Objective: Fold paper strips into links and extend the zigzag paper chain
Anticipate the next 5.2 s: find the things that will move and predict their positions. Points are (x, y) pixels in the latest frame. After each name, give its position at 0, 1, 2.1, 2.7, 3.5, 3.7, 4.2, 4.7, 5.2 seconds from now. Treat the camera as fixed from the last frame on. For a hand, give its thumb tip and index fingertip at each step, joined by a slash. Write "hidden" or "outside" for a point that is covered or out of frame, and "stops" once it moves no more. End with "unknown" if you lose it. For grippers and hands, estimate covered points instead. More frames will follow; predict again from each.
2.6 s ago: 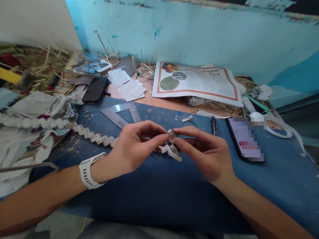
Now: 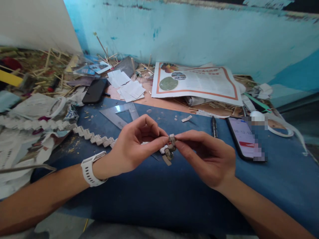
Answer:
short zigzag paper chain piece: (169, 149) (173, 146) (172, 144) (175, 141) (178, 140) (174, 138) (172, 140) (171, 143) (171, 140)
left hand: (170, 141)/(155, 137) (174, 141)/(155, 140) (172, 141)/(166, 138) (167, 137)/(176, 139) (171, 145)/(175, 146) (167, 141)/(171, 142) (172, 145)/(171, 139) (173, 145)/(172, 138) (175, 145)/(168, 137)
right hand: (174, 143)/(174, 142) (172, 144)/(177, 138) (170, 143)/(174, 138) (176, 142)/(178, 137) (178, 136)/(173, 137) (178, 140)/(166, 137) (173, 141)/(168, 137) (170, 144)/(174, 145) (171, 146)/(171, 148)

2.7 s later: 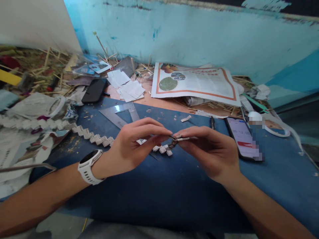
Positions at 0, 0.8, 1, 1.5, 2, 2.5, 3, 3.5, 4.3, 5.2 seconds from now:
short zigzag paper chain piece: (175, 141) (178, 140) (174, 137) (171, 140) (171, 143) (170, 140) (166, 143) (164, 142) (167, 145) (161, 145)
left hand: (166, 136)/(175, 138) (171, 144)/(174, 145) (167, 141)/(171, 141) (171, 145)/(170, 139) (172, 144)/(172, 138) (175, 144)/(168, 137) (178, 144)/(168, 137) (174, 141)/(166, 134) (171, 142)/(162, 140) (168, 140)/(168, 134)
right hand: (176, 142)/(177, 137) (177, 136)/(173, 137) (177, 139)/(166, 137) (173, 140)/(168, 137) (170, 143)/(174, 145) (171, 145)/(171, 147) (173, 147)/(172, 149) (167, 147)/(167, 144) (177, 140)/(171, 140) (170, 145)/(166, 147)

